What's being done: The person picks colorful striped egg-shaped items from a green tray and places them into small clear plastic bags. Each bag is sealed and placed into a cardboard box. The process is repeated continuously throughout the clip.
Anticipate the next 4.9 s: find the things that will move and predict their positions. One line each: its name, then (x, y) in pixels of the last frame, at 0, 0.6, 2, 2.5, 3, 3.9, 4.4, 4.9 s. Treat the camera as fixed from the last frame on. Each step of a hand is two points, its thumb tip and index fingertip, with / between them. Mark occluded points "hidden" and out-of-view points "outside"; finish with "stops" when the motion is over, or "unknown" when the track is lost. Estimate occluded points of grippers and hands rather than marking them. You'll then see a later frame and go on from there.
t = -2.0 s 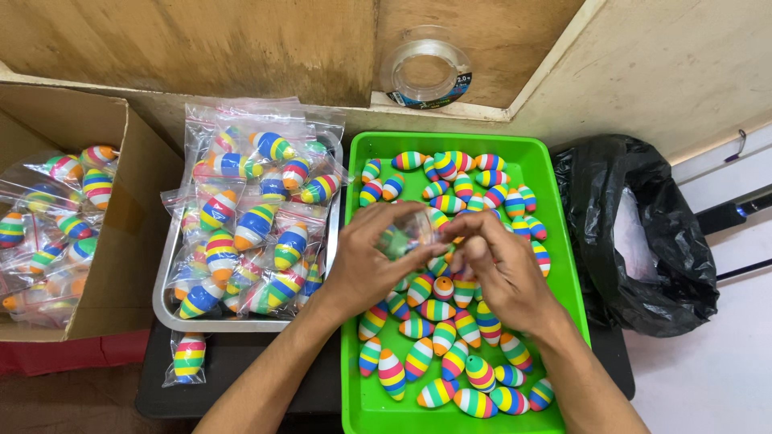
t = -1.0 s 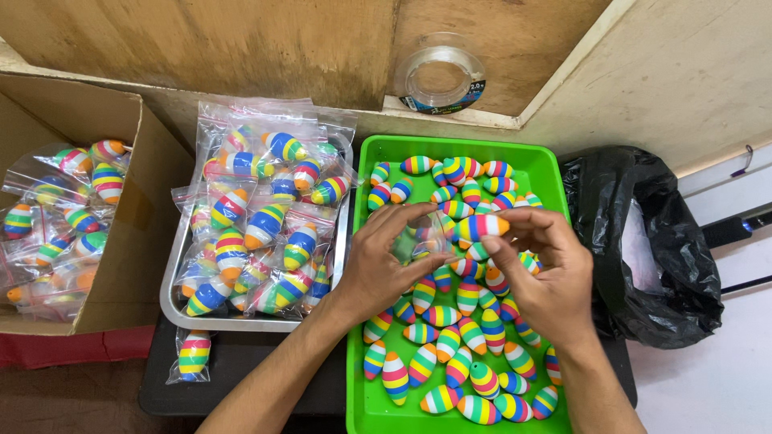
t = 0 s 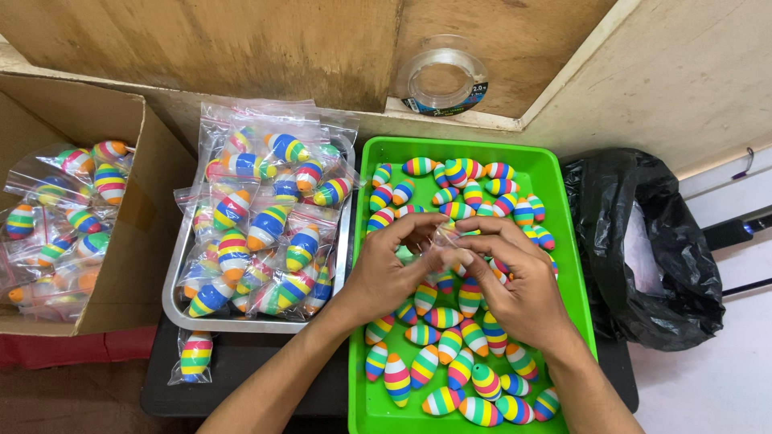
striped egg-shaped float with orange tip: (439, 256) (435, 248) (442, 258) (433, 256) (441, 251) (437, 263) (428, 257) (419, 268)
small clear zip bag: (439, 250) (434, 245) (442, 255) (433, 252) (442, 246) (437, 258) (429, 253) (419, 259)
left hand: (453, 255)/(448, 218) (432, 225)/(432, 219) (441, 231)/(456, 228) (423, 223)/(428, 230) (438, 231)/(440, 228) (437, 233)/(443, 237) (424, 224)/(429, 217) (418, 286)/(387, 250)
right hand: (461, 250)/(448, 243) (462, 228)/(463, 202) (453, 238)/(450, 237) (453, 239)/(450, 239) (465, 237)/(462, 242) (454, 239)/(451, 246) (458, 240)/(451, 242) (451, 249)/(446, 249)

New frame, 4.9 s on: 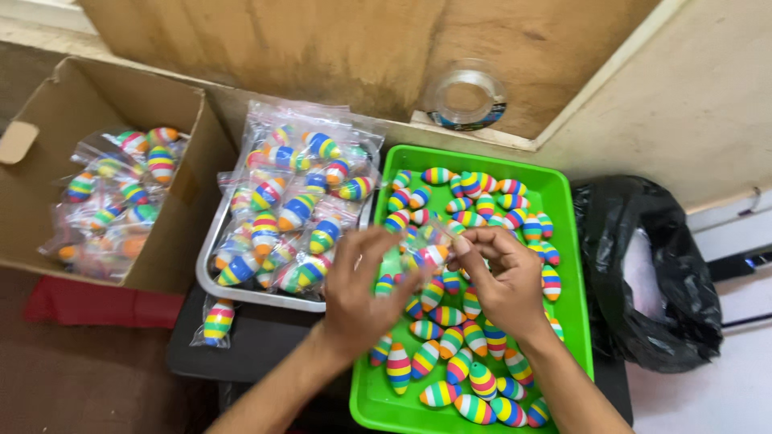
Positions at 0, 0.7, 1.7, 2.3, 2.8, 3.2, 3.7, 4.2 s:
striped egg-shaped float with orange tip: (428, 257) (271, 347) (242, 320) stops
small clear zip bag: (429, 250) (272, 340) (244, 318) stops
left hand: (426, 267)/(402, 233) (276, 359)/(257, 351) (250, 321)/(231, 313) (237, 339)/(222, 317) (309, 364)/(315, 346) (317, 354)/(320, 336) stops
right hand: (459, 244)/(454, 244) (394, 316)/(387, 308) (453, 256)/(447, 253) (622, 203)/(608, 205) (654, 242)/(645, 233) (628, 242)/(635, 222) (687, 233)/(687, 224) (673, 226)/(672, 224)

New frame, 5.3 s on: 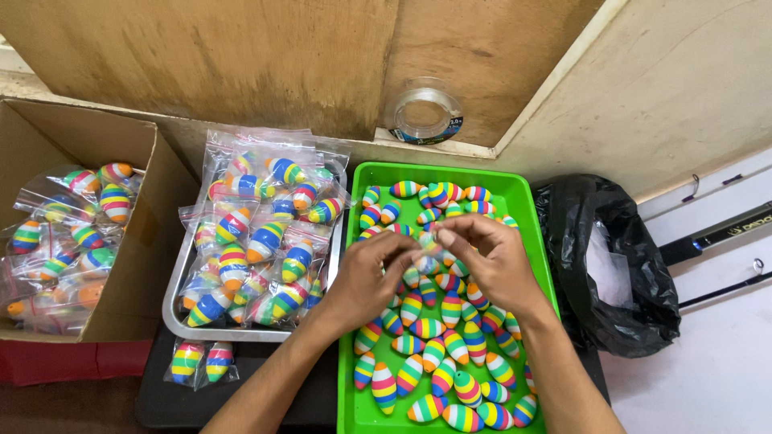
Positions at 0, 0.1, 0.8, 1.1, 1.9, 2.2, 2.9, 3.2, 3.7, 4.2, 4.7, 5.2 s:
small clear zip bag: (426, 252) (424, 256) (416, 258) (414, 257) (409, 264) (407, 263) (363, 231) (344, 222) (364, 234) (397, 252) (399, 254) (398, 259)
striped egg-shaped float with yellow tip: hidden hidden hidden hidden hidden hidden hidden hidden (397, 243) (446, 230) (416, 244) (395, 261)
left hand: (419, 253)/(423, 251) (427, 262)/(422, 247) (408, 247)/(416, 246) (409, 253)/(414, 250) (422, 265)/(412, 236) (418, 267)/(412, 232) (385, 239)/(356, 199) (366, 226)/(330, 188) (387, 242)/(360, 199) (409, 265)/(399, 224) (411, 266)/(404, 227) (414, 268)/(407, 228)
right hand: (442, 236)/(435, 228) (438, 238)/(432, 233) (446, 239)/(430, 244) (420, 257)/(418, 246) (411, 270)/(397, 260) (405, 279)/(400, 244) (423, 243)/(419, 223) (382, 258)/(376, 236) (385, 257)/(392, 254) (453, 240)/(460, 211) (427, 251)/(432, 224) (399, 269)/(398, 251)

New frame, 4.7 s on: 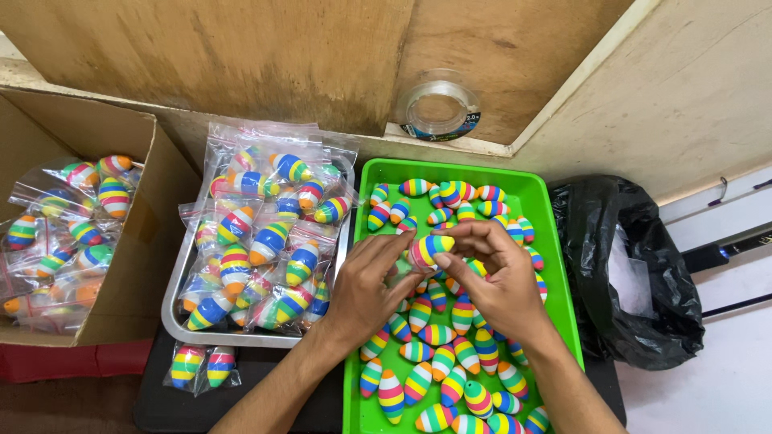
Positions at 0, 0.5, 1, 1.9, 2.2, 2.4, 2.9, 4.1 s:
small clear zip bag: (410, 259) (410, 265) (418, 273) (418, 265) (418, 272) (421, 276) (423, 283) (427, 255)
striped egg-shaped float with yellow tip: (429, 250) (406, 267) (418, 277) (417, 268) (418, 275) (420, 280) (421, 289) (421, 260)
left hand: (423, 272)/(416, 231) (427, 276)/(419, 232) (425, 257)/(428, 250) (413, 252)/(414, 249) (415, 251)/(418, 250) (417, 255)/(423, 252) (420, 259)/(425, 261) (433, 279)/(406, 241)
right hand: (441, 257)/(447, 229) (411, 276)/(410, 256) (440, 265)/(425, 256) (441, 260)/(439, 238) (440, 260)/(437, 263) (435, 261)/(432, 264) (432, 260)/(425, 267) (465, 248)/(450, 234)

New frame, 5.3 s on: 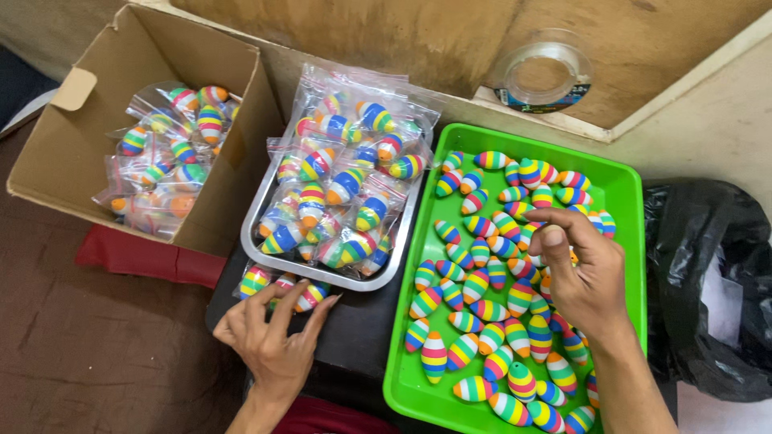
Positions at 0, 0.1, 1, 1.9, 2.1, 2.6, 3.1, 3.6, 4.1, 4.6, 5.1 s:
small clear zip bag: hidden hidden hidden (711, 261) (725, 254) (722, 257) (729, 251) (732, 248) (745, 221) (502, 229) (513, 245)
left hand: (332, 294)/(302, 282) (331, 295)/(299, 284) (407, 345)/(407, 338) (354, 337)/(364, 320) (353, 337)/(365, 319) (354, 339)/(365, 320) (353, 336)/(364, 319) (355, 339)/(365, 318) (381, 345)/(392, 331) (524, 243)/(516, 201) (517, 232)/(519, 239)
right hand: (550, 230)/(530, 218) (552, 232)/(532, 218) outside/(752, 206) (714, 269)/(710, 238) (729, 250)/(733, 249) (739, 263)/(737, 257) (720, 251)/(733, 238) (719, 243)/(721, 235) (766, 239)/outside (512, 236)/(506, 219) (535, 236)/(526, 223)

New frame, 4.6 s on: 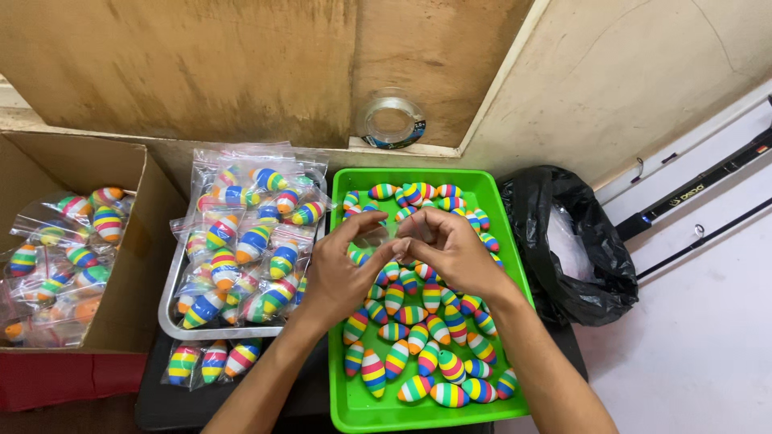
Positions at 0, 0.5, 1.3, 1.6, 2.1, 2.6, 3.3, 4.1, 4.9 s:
small clear zip bag: (386, 240) (403, 251) (408, 246) (398, 244) (396, 248) (399, 258) (392, 268) (370, 247) (365, 254)
left hand: (399, 244)/(386, 216) (400, 240)/(403, 245) (386, 239)/(393, 253) (384, 234)/(392, 247) (386, 233)/(397, 236) (393, 246)/(401, 243) (410, 266)/(405, 238) (386, 241)/(377, 213) (394, 245)/(376, 239)
right hand: (398, 244)/(391, 233) (417, 240)/(408, 232) (450, 209)/(427, 209) (410, 244)/(407, 231) (404, 250)/(399, 242) (412, 246)/(400, 244) (403, 260)/(383, 253) (420, 232)/(409, 223) (411, 283)/(405, 260)

